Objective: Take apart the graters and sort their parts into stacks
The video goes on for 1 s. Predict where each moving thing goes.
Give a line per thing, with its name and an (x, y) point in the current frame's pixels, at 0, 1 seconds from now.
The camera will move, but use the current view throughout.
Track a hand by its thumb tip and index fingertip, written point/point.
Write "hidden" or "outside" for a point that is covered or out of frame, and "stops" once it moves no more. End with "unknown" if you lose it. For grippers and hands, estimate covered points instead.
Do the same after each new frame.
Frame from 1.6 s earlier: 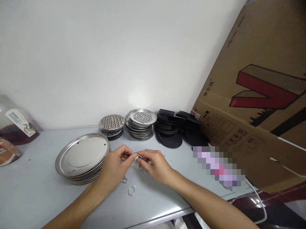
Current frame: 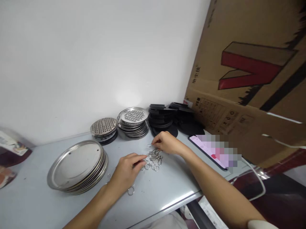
left hand: (143, 161)/(148, 158) (129, 168)/(129, 175)
right hand: (157, 145)/(152, 148) (137, 155)/(136, 158)

